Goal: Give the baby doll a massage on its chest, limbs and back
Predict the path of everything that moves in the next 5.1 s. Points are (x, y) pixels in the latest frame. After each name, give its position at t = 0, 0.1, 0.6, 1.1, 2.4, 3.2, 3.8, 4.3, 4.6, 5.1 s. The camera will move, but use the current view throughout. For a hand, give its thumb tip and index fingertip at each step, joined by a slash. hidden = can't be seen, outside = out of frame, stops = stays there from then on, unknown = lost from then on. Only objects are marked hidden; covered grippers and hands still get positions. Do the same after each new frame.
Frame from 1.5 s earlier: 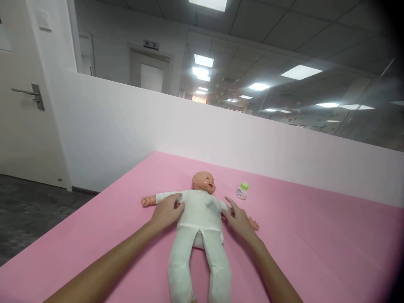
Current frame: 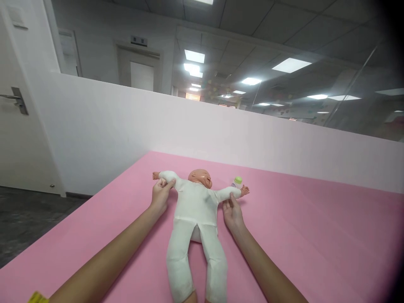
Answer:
left hand: (175, 180)/(167, 184) (176, 180)/(171, 183) (177, 182)/(170, 177) (181, 194)/(189, 184) (181, 191)/(181, 186) (182, 199)/(186, 191) (180, 190)/(177, 186) (183, 194)/(186, 186) (183, 198)/(189, 188) (183, 194)/(179, 185)
right hand: (230, 194)/(231, 192) (229, 193)/(229, 191) (223, 195)/(225, 190) (215, 205)/(208, 195) (215, 203)/(215, 195) (213, 207)/(211, 197) (224, 196)/(224, 193) (214, 206)/(211, 196) (214, 208)/(209, 197) (215, 203)/(215, 194)

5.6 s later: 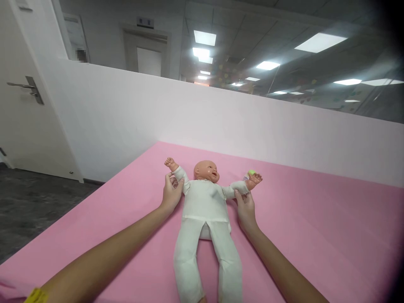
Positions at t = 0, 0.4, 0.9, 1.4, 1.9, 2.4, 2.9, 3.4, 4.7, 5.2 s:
left hand: (183, 179)/(177, 174) (185, 182)/(184, 172) (187, 188)/(197, 181) (190, 185)/(192, 177) (190, 185)/(191, 179) (190, 189)/(194, 182) (185, 178)/(181, 174) (190, 190)/(196, 184) stops
right hand: (236, 190)/(237, 185) (235, 193)/(238, 181) (226, 202)/(219, 189) (228, 195)/(230, 186) (230, 195)/(231, 187) (225, 200)/(222, 190) (235, 190)/(234, 186) (225, 202)/(221, 192) stops

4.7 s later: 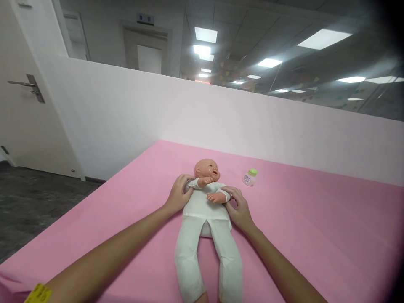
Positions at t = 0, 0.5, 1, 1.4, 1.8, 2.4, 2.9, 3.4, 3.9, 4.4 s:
left hand: (190, 188)/(196, 181) (190, 189)/(196, 181) (191, 185)/(191, 177) (186, 177)/(185, 177) (187, 178)/(185, 178) (191, 182)/(191, 177) (192, 182)/(192, 177) (194, 185)/(195, 181) (193, 183)/(194, 178) (193, 187)/(197, 179)
right hand: (226, 200)/(221, 190) (226, 200)/(221, 190) (227, 199)/(224, 189) (230, 191)/(230, 185) (232, 189)/(232, 187) (229, 194)/(229, 187) (230, 193)/(229, 187) (226, 200)/(223, 190) stops

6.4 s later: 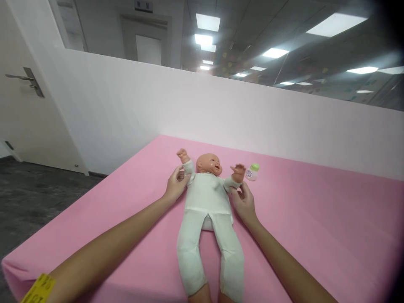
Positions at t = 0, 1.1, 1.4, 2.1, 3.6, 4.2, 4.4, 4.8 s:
left hand: (191, 175)/(189, 169) (194, 180)/(197, 176) (193, 175)/(190, 169) (194, 177)/(194, 173) stops
right hand: (232, 188)/(231, 182) (228, 194)/(225, 184) (232, 187)/(233, 181) (232, 187)/(234, 180) (225, 197)/(222, 185) stops

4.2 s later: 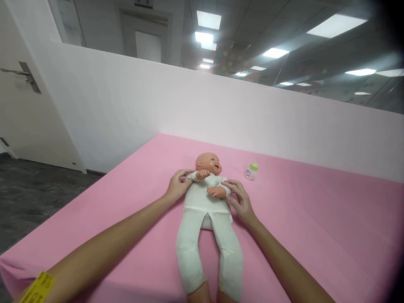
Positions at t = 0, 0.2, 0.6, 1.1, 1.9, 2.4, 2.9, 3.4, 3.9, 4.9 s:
left hand: (194, 178)/(196, 173) (195, 177)/(196, 173) (194, 177)/(195, 173) (195, 177)/(195, 172) (193, 177)/(187, 171) (191, 170)/(189, 171) (185, 166)/(188, 172) (184, 166)/(190, 170) (193, 172)/(189, 174) (194, 173)/(193, 171)
right hand: (227, 196)/(222, 184) (227, 197)/(222, 184) (227, 198)/(222, 184) (227, 196)/(222, 183) (238, 183)/(238, 181) stops

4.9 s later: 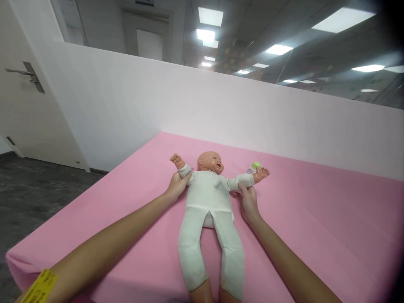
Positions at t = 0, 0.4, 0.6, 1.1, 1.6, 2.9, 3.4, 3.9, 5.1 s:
left hand: (195, 171)/(194, 170) (196, 173)/(193, 167) (197, 174)/(192, 167) (194, 173)/(190, 175) (190, 172)/(184, 169) (190, 179)/(201, 168) (192, 172)/(189, 160) (193, 180)/(204, 173) (194, 178)/(197, 172)
right hand: (238, 182)/(240, 181) (238, 181)/(239, 182) (238, 182)/(239, 182) (239, 181)/(240, 182) (242, 180)/(243, 181) (229, 195)/(223, 183) (241, 182)/(245, 175) (229, 193)/(223, 181) (231, 189)/(229, 180)

